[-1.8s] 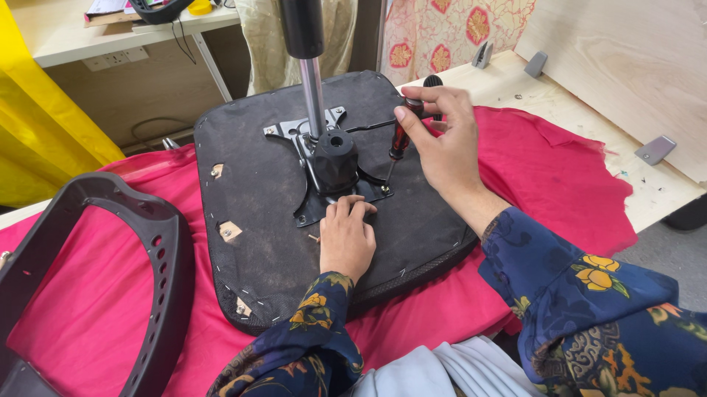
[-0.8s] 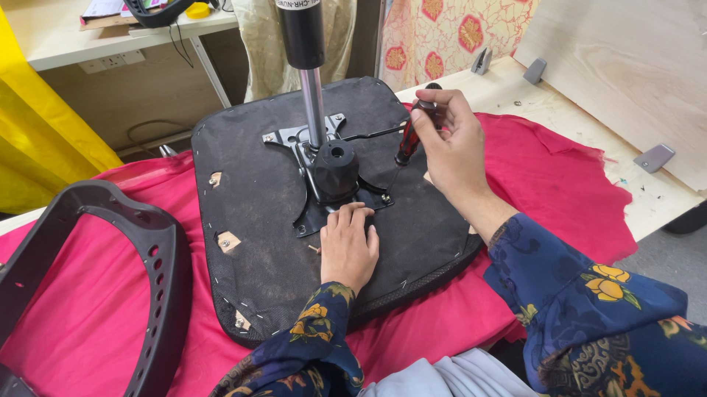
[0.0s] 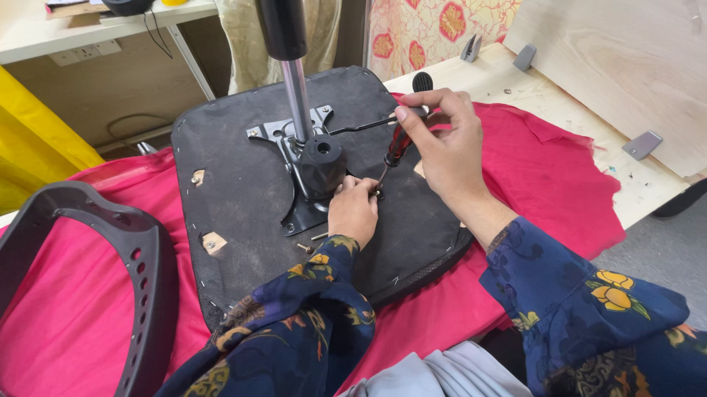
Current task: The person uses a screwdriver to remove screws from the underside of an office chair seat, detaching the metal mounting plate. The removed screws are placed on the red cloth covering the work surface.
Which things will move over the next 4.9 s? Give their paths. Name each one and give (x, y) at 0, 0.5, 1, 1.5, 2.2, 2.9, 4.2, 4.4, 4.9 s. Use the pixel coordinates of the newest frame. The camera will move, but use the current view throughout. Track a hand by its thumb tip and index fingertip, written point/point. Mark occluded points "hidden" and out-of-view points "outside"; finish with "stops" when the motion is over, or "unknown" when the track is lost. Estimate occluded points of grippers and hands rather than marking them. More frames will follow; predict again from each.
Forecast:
red and black screwdriver: (399, 143) (386, 150) (394, 148) (396, 148) (387, 148) (391, 143) (393, 145) (392, 143) (386, 152)
left hand: (375, 196)/(377, 187) (376, 195)/(366, 184) (380, 196)/(374, 186) (377, 195)/(373, 187) (381, 195)/(370, 188) (375, 194)/(373, 183) (378, 196)/(369, 189) (375, 196)/(366, 188) (364, 212)/(368, 203)
right hand: (401, 113)/(406, 103) (382, 123)/(385, 102) (397, 117)/(397, 102) (401, 119)/(400, 107) (383, 119)/(391, 106) (394, 116)/(398, 101) (394, 114)/(402, 100) (401, 114)/(399, 99) (389, 122)/(393, 109)

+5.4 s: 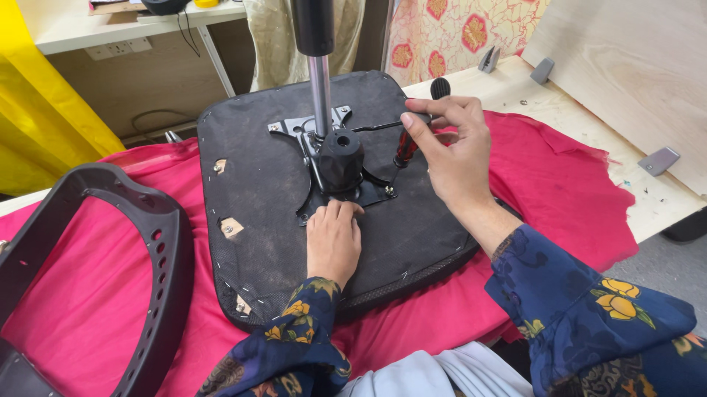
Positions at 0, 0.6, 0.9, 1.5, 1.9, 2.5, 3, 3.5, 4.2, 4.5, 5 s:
red and black screwdriver: (405, 148) (409, 146) (408, 142) (412, 141) (407, 142) (408, 144) (408, 141) (414, 140) (430, 146) (480, 139) (431, 194)
left hand: (355, 220)/(358, 211) (346, 221)/(347, 214) (344, 220)/(343, 215) (343, 222)/(344, 219) (343, 223)/(344, 220) (342, 223)/(344, 221) (344, 223)/(343, 216) (386, 203)/(374, 179) (394, 189)/(392, 182) (398, 192)/(387, 184) (394, 194)/(398, 188)
right hand: (407, 119)/(412, 104) (413, 119)/(414, 110) (422, 112)/(415, 100) (425, 108)/(426, 93) (420, 111)/(412, 100) (413, 117)/(416, 100) (415, 115)/(417, 98) (425, 118)/(423, 101) (440, 137)/(455, 106) (512, 135)/(523, 133) (434, 216)/(437, 191)

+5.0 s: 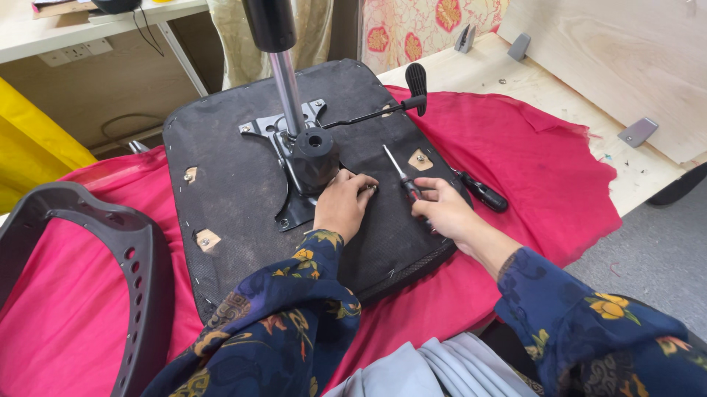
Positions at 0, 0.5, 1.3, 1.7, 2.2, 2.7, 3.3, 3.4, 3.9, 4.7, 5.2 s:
red and black screwdriver: (410, 189) (398, 194) (397, 193) (391, 210) (393, 215) (424, 219) (421, 222) (421, 223) (510, 182) (498, 175) (497, 174)
short metal screw: (372, 185) (370, 183) (330, 234) (329, 232) (328, 230) (327, 228) (331, 217) stops
left hand: (373, 191)/(376, 185) (377, 186)/(367, 185) (329, 246)/(326, 235) (336, 251)/(327, 233) (325, 248)/(321, 223) (330, 245)/(329, 229) (299, 237)/(281, 223) (305, 241)/(287, 226) (435, 222)/(409, 186) (454, 215)/(450, 207) (449, 217)/(443, 212)
right hand: (415, 211)/(417, 184) (392, 204)/(404, 180) (387, 204)/(404, 184) (386, 232)/(396, 200) (391, 233)/(398, 204) (422, 219)/(416, 214) (424, 228)/(417, 223) (422, 226)/(415, 222) (502, 186)/(527, 165) (484, 159)/(508, 145) (499, 146)/(519, 129)

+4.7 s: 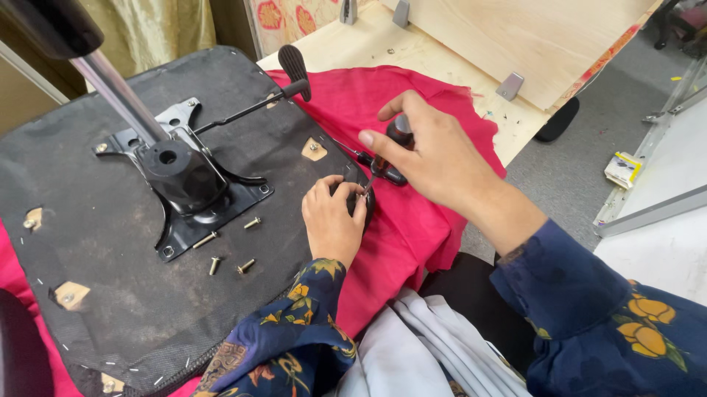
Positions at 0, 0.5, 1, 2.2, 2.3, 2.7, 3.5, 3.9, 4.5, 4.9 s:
right hand: (367, 141)/(390, 121) (375, 126)/(391, 104) (397, 105)/(404, 87) (392, 106)/(390, 91) (386, 110)/(384, 95) (390, 109)/(397, 88) (376, 120)/(384, 100) (396, 115)/(388, 99) (403, 112)/(394, 94) (413, 106)/(406, 90)

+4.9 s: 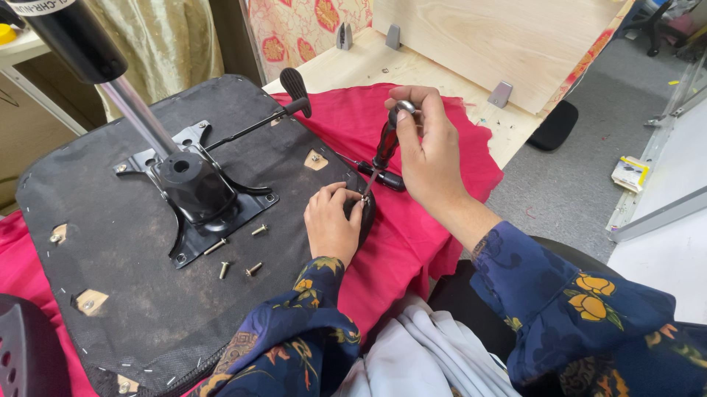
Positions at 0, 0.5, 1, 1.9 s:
left hand: (361, 204)/(357, 199) (360, 205)/(359, 197) (360, 202)/(351, 184) (358, 202)/(356, 192)
right hand: (402, 109)/(395, 96) (398, 114)/(392, 97) (385, 118)/(390, 105) (383, 114)/(384, 104)

